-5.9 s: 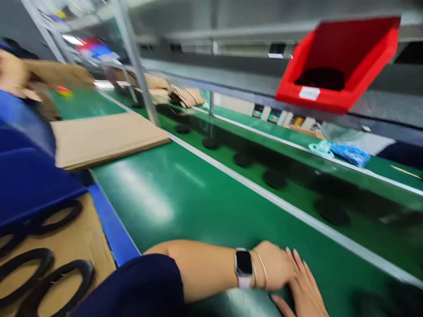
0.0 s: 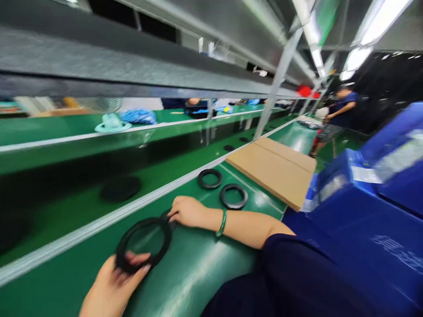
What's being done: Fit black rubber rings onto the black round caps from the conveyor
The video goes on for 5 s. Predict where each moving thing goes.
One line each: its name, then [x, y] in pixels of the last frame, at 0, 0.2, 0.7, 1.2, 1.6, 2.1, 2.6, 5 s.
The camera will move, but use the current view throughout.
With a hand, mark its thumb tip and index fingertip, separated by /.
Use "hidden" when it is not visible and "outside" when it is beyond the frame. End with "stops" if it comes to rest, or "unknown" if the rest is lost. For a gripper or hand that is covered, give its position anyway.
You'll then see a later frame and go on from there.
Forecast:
black rubber ring: hidden [142, 252] [150, 261] [147, 253] [147, 255] [147, 253] [144, 254] [163, 196]
black round cap: [168, 216] [169, 219] [162, 214] [143, 254] [143, 256] [145, 255] [143, 254] [163, 196]
right hand: [169, 224]/[169, 219] [171, 215]/[170, 217] [168, 214]/[165, 215] [151, 258]/[150, 258] [150, 258]/[150, 258] [152, 254]/[146, 256] [149, 256]/[139, 250] [153, 206]/[156, 188]

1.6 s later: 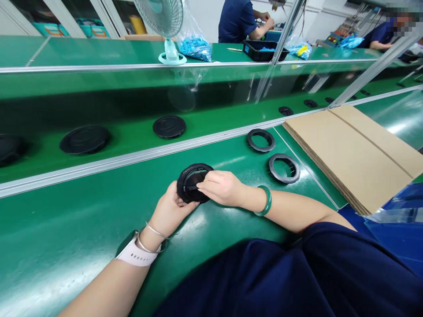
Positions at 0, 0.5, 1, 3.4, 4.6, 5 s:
black rubber ring: [196, 183] [196, 182] [195, 182] [210, 140] hidden hidden
black round cap: [195, 184] [196, 183] [194, 182] [210, 140] hidden hidden
left hand: [201, 200]/[189, 184] [203, 201]/[188, 186] [203, 201]/[187, 186] [192, 202]/[180, 184] unknown
right hand: [201, 188]/[199, 187] [202, 185]/[196, 184] [199, 186]/[191, 178] [202, 146]/[205, 130] [233, 159]/[232, 144] [244, 155]/[248, 143]

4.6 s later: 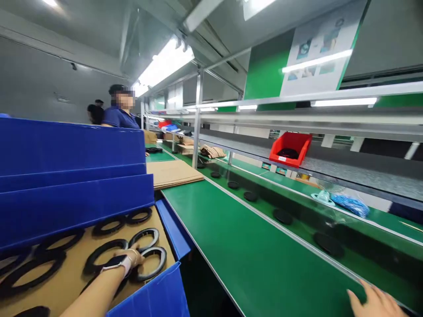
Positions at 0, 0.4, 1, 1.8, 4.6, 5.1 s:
bunch of black rubber rings: hidden hidden hidden [241, 254] [264, 254] [264, 254]
bunch of black rubber rings: [33, 262] [33, 262] [33, 262] [33, 262] hidden [38, 288]
black rubber ring: hidden hidden hidden [235, 226] [254, 228] [254, 228]
right hand: [342, 283]/[347, 274] [358, 290]/[372, 287] [310, 274]/[318, 262] [321, 274]/[320, 270] unknown

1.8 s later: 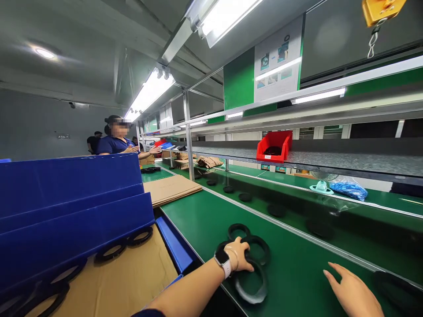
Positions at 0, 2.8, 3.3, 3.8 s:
bunch of black rubber rings: [246, 260] [273, 259] stops
bunch of black rubber rings: [43, 289] hidden outside [185, 226]
black rubber ring: [239, 232] [262, 232] stops

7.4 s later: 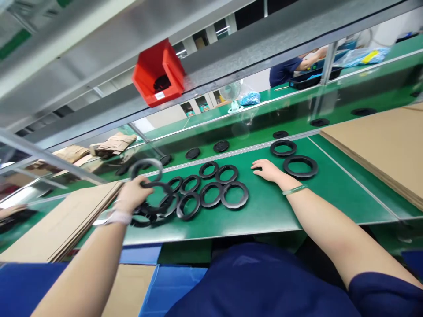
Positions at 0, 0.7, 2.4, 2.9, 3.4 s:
bunch of black rubber rings: [149, 185] [247, 163] [265, 171] stops
black rubber ring: [142, 215] [145, 211] [144, 204] [154, 202] [154, 202]
brown cardboard sheet: [129, 289] [129, 289] [129, 289] [129, 289] outside
left hand: [152, 189]/[149, 187] [245, 159]/[240, 153] [157, 217]/[158, 221] [124, 284]/[116, 286] outside/[127, 297]
right hand: [254, 171]/[250, 168] [265, 150]/[263, 148] [255, 171]/[255, 169] stops

